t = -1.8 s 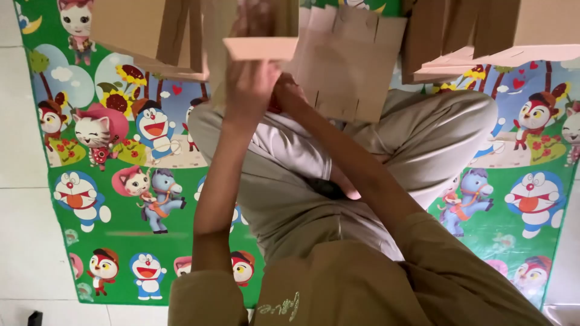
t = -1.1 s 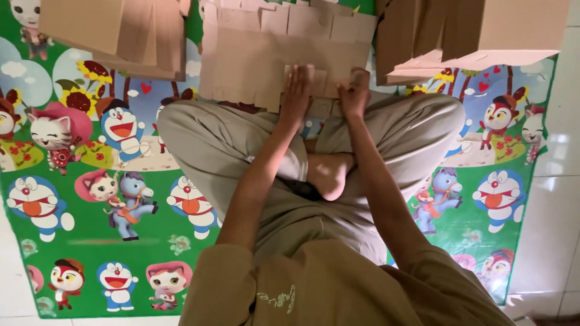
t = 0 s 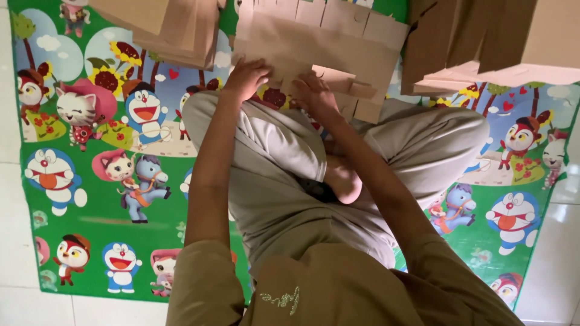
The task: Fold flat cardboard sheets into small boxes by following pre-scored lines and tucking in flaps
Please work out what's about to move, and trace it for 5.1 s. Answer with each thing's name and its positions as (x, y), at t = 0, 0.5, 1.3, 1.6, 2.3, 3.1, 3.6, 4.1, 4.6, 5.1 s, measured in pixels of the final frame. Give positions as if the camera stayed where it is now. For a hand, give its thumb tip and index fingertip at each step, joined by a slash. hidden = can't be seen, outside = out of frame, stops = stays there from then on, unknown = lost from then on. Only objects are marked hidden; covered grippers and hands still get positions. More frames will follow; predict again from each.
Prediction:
die-cut cardboard box blank with scalloped flaps: (319, 54) (310, 48) (315, 37) (318, 40) (320, 47) (313, 43) (322, 33) (318, 15) (317, 27) (325, 23)
left hand: (263, 79)/(269, 69) (272, 67)/(270, 43) (244, 66)/(231, 44) (243, 63)/(247, 46) (248, 59)/(244, 59) (242, 71)/(229, 54) (329, 37)/outside (329, 46)/(333, 35) (323, 37)/(324, 25) (300, 35)/outside
right hand: (294, 100)/(294, 83) (295, 70)/(316, 42) (284, 64)/(316, 39) (287, 70)/(314, 49) (290, 77)/(313, 58) (337, 40)/(345, 40) (375, 37)/(385, 9) (361, 54)/(357, 22) (356, 64)/(349, 26) (360, 63)/(344, 26)

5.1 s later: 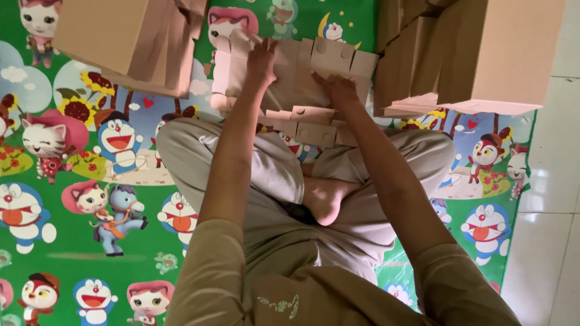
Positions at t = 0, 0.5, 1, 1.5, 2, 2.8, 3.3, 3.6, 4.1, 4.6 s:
left hand: (271, 79)/(273, 38) (270, 91)/(294, 66) (280, 93)/(288, 66) (263, 68)/(252, 31) (240, 53)/(240, 50) (238, 60)/(236, 34) (244, 63)/(243, 44) (245, 61)/(244, 60) (246, 54)/(246, 51) (250, 56)/(250, 49)
right hand: (330, 104)/(312, 72) (330, 102)/(309, 68) (308, 100)/(302, 72) (312, 103)/(301, 78) stops

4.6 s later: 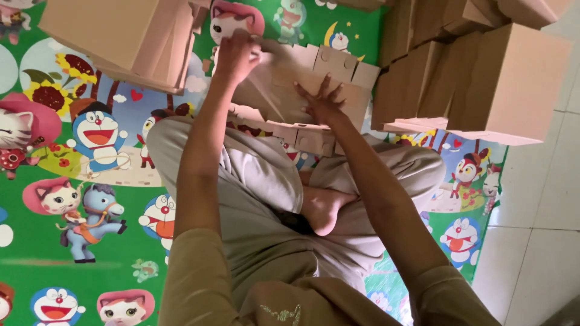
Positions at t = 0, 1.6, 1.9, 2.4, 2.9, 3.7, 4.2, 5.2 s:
die-cut cardboard box blank with scalloped flaps: (297, 87) (293, 108) (344, 135) (313, 169) (305, 190) (315, 95) (284, 102) (305, 105)
left hand: (252, 53)/(253, 47) (355, 146)/(353, 145) (315, 163)/(313, 148) (326, 202)/(324, 191) (335, 209)/(325, 196) (337, 169)/(340, 165) (316, 165)/(314, 160) (330, 161)/(320, 162)
right hand: (307, 109)/(298, 84) (326, 165)/(328, 162) (347, 189)/(353, 190) (345, 204)/(354, 201) (354, 221)/(353, 217) (352, 186)/(344, 178) (324, 140)/(336, 130) (332, 156)/(334, 152)

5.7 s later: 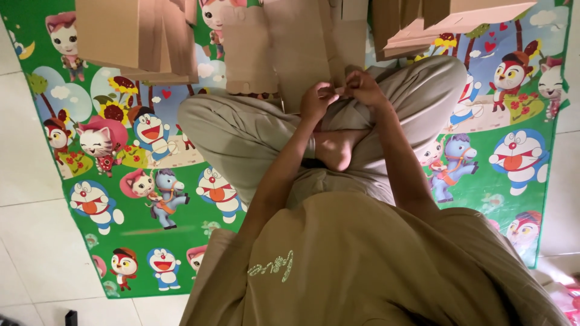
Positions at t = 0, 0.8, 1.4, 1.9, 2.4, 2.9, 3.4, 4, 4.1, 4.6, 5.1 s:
die-cut cardboard box blank with scalloped flaps: (303, 50) (301, 49) (298, 53) (301, 51) (306, 48) (305, 46) (297, 54) (297, 67) (301, 64) (293, 67) (297, 66)
left hand: (340, 95)/(330, 84) (341, 96)/(336, 85) (340, 91)/(336, 80) (343, 91)/(337, 80) (339, 90)/(338, 82) (338, 63)/(332, 72) (325, 61)/(316, 58) (309, 66)/(309, 61) (314, 76)/(312, 65) (331, 82)/(324, 76) (324, 83)/(320, 75)
right hand: (342, 90)/(344, 82) (339, 89)/(345, 81) (338, 85)/(344, 75) (336, 87)/(344, 74) (337, 89)/(342, 81) (332, 86)/(336, 83) (328, 84)/(330, 79) (335, 83)/(337, 81) (335, 81)/(336, 78) (334, 81)/(331, 81) (330, 82)/(330, 81)

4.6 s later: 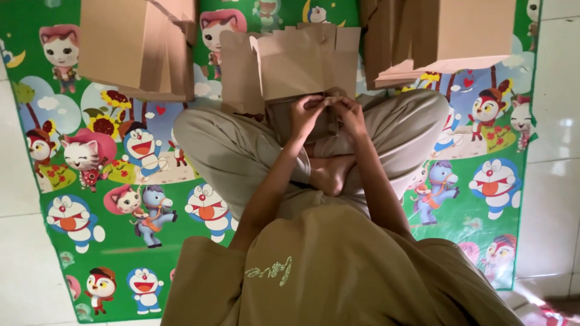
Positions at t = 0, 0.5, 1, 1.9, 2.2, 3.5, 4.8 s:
left hand: (331, 103)/(324, 97) (325, 103)/(320, 96) (320, 98)/(321, 98) (292, 113)/(291, 110) (296, 117)/(299, 115) (309, 108)/(310, 106) (291, 112)/(293, 108)
right hand: (333, 102)/(331, 102) (331, 103)/(330, 101) (328, 102)/(330, 103) (307, 112)/(308, 133) (304, 116)/(314, 121) (311, 111)/(314, 114) (340, 65)/(345, 49)

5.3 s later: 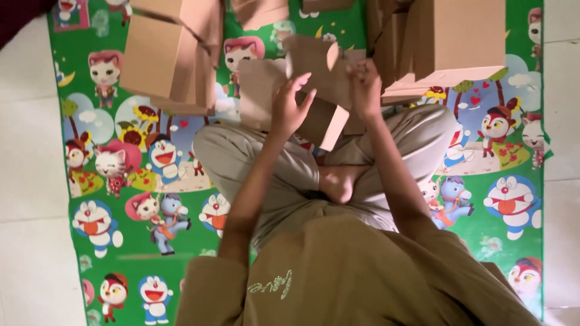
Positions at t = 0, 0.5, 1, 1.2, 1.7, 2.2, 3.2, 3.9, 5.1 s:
die-cut cardboard box blank with scalloped flaps: (317, 91) (320, 117) (301, 116) (302, 114) (301, 118) (311, 115) (287, 96) (299, 82) (302, 85)
left hand: (311, 93)/(309, 74) (319, 104)/(316, 99) (320, 111)/(316, 106) (318, 112)/(315, 108) (317, 119)/(314, 113) (324, 123)/(317, 118) (284, 118)/(266, 89) (289, 124)/(277, 108) (305, 128)/(301, 132)
right hand: (350, 70)/(352, 66) (338, 105)/(340, 107) (325, 105)/(327, 105) (322, 107)/(326, 105) (319, 114)/(324, 111) (322, 124)/(319, 116) (290, 71)/(280, 60) (300, 123)/(305, 127) (307, 131)/(317, 120)

